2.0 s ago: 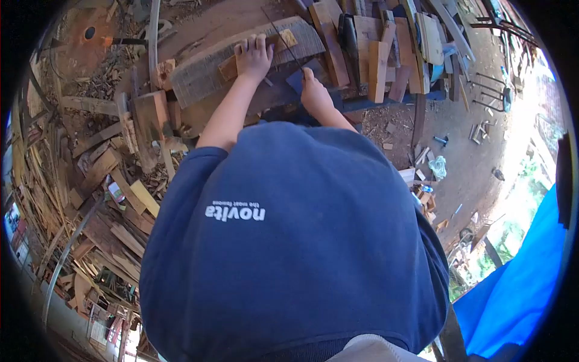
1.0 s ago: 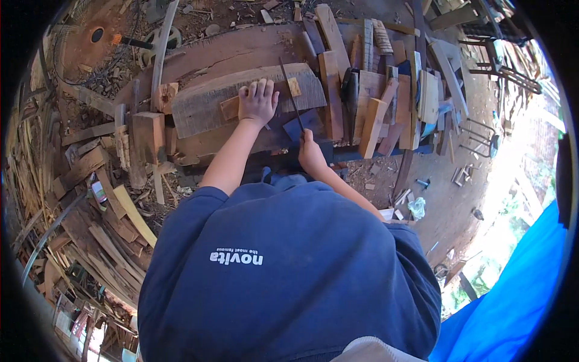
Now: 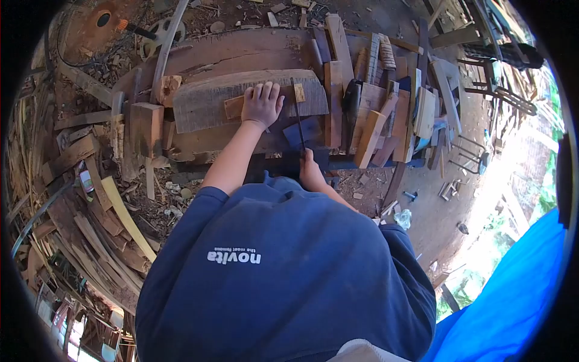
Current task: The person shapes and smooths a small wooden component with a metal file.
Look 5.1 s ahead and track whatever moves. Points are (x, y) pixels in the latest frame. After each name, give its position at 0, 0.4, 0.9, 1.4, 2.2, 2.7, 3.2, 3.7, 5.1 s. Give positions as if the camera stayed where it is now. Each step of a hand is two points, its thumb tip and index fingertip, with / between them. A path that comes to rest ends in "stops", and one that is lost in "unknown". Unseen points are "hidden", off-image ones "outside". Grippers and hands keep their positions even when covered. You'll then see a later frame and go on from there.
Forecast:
long metal file: (298, 115) (296, 107) (295, 100) (293, 96) (301, 108) (305, 113) (300, 104) (292, 92) (296, 93)
right hand: (302, 156)/(306, 147) (301, 153)/(304, 142) (298, 148)/(303, 136) (308, 141)/(312, 129) (318, 154)/(321, 146) (329, 155)/(329, 151) (321, 145)/(323, 140) (313, 134)/(315, 129) (320, 131)/(319, 125)

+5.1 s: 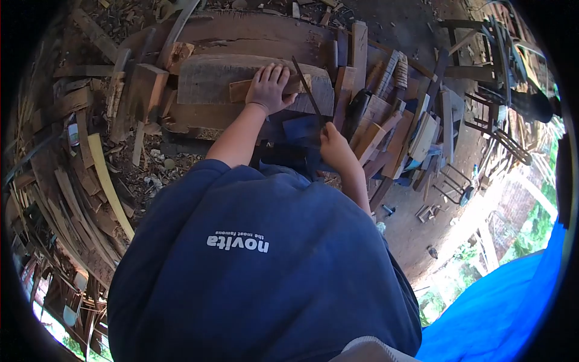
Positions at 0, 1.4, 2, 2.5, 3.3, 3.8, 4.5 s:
long metal file: (308, 91) (294, 114) (283, 113) (274, 112) (315, 99) (308, 100) hidden
right hand: (323, 133)/(323, 127) (311, 137)/(315, 129) unknown

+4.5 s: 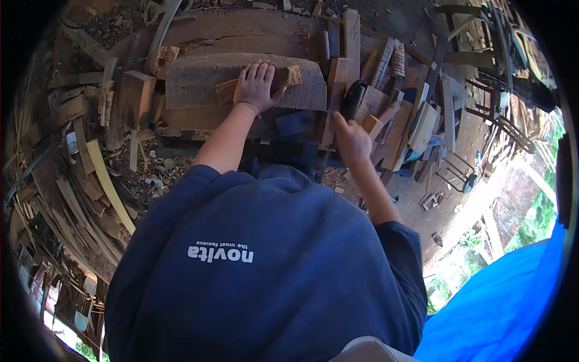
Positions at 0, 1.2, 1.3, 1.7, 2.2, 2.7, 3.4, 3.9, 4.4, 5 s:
small flat wooden piece: (259, 84) (259, 85) (259, 85) (259, 84) (261, 84) (261, 84) (263, 82) (261, 83) (256, 84) (223, 98)
long metal file: hidden (296, 86) (299, 93) (291, 70) (291, 75) (288, 68) (298, 91) (292, 74) (294, 89) (283, 85)
left hand: (282, 87)/(271, 64) (282, 87)/(272, 65) (283, 86)/(273, 64) (283, 87)/(273, 64) (282, 87)/(273, 64) (279, 87)/(273, 65) (287, 87)/(276, 64) (285, 86)/(273, 64) (282, 87)/(269, 64) (244, 95)/(240, 82)
right hand: (340, 126)/(337, 115) (307, 130)/(310, 131) (308, 136)/(311, 136) (303, 108)/(305, 110) (299, 119)/(301, 117) (293, 115)/(296, 109) (311, 134)/(312, 132) (304, 119)/(306, 115) (306, 134)/(309, 132) (304, 134)/(307, 134)

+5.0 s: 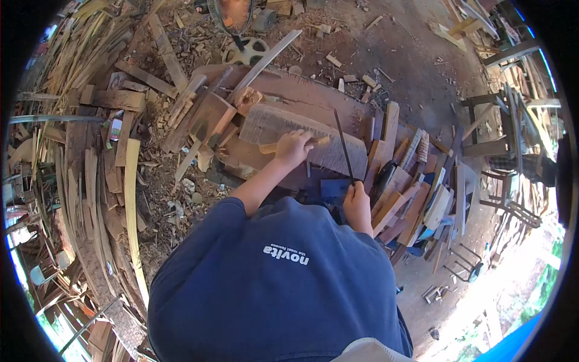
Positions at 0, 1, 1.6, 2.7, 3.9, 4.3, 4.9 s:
small flat wooden piece: (295, 145) (301, 146) (301, 146) (303, 150) (301, 146) (313, 126) (301, 143)
long metal file: (344, 147) (333, 156) (335, 165) (337, 160) (325, 144) (347, 141) (333, 142)
left hand: (311, 148)/(311, 137) (318, 148)/(316, 137) (318, 148)/(317, 139) (317, 151)/(319, 145) (319, 145)/(320, 141) (327, 141)/(332, 138) (317, 144)/(318, 136)
right hand: (351, 186)/(352, 187) (341, 194)/(344, 196) (345, 209)/(347, 203) (350, 189)/(350, 186) (335, 161)/(335, 155) (360, 160)/(360, 155) (333, 166)/(335, 166)

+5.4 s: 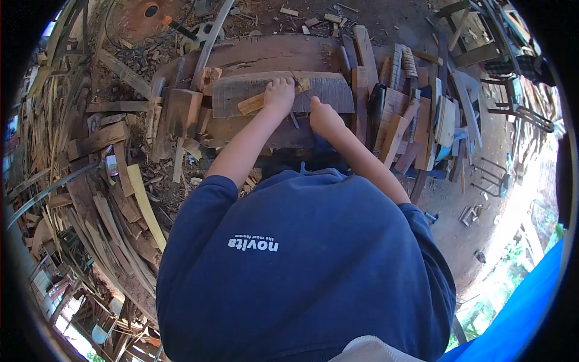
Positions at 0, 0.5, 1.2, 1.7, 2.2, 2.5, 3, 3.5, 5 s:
small flat wooden piece: (274, 96) (273, 97) (276, 101) (282, 104) (287, 101) (287, 100) (287, 100) (286, 101) (286, 88)
long metal file: (300, 86) (306, 83) (329, 90) (338, 104) (313, 91) (318, 100) (310, 92) (303, 80) (319, 86)
left hand: (290, 91)/(287, 82) (287, 90)/(286, 81) (292, 102)/(292, 93) (300, 109)/(297, 89) (306, 101)/(301, 87) (301, 100)/(300, 87) (299, 99)/(299, 88) (301, 98)/(298, 89) (294, 66)/(288, 66)
right hand: (315, 109)/(316, 106) (327, 99)/(326, 93) (330, 105)/(326, 112) (336, 145)/(335, 140) (330, 126)/(334, 126) (336, 139)/(340, 138) (328, 121)/(327, 114) (327, 119)/(326, 110) (340, 122)/(343, 121)

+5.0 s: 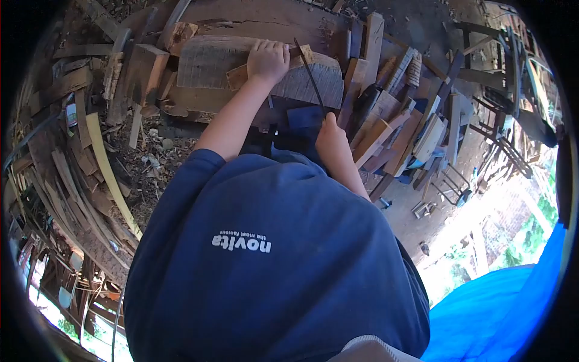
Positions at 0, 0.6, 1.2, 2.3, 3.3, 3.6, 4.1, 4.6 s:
small flat wooden piece: (270, 67) (271, 62) (272, 57) stops
long metal file: (310, 76) (314, 80) (312, 63) (311, 58) (311, 57) (317, 68) (322, 79) (316, 65)
right hand: (323, 125)/(326, 123) (327, 124)/(328, 119) (324, 99)/(325, 97) (320, 84)/(321, 85) (319, 86)/(320, 85) (331, 108)/(332, 107) (337, 122)/(337, 121) (328, 101)/(327, 97)

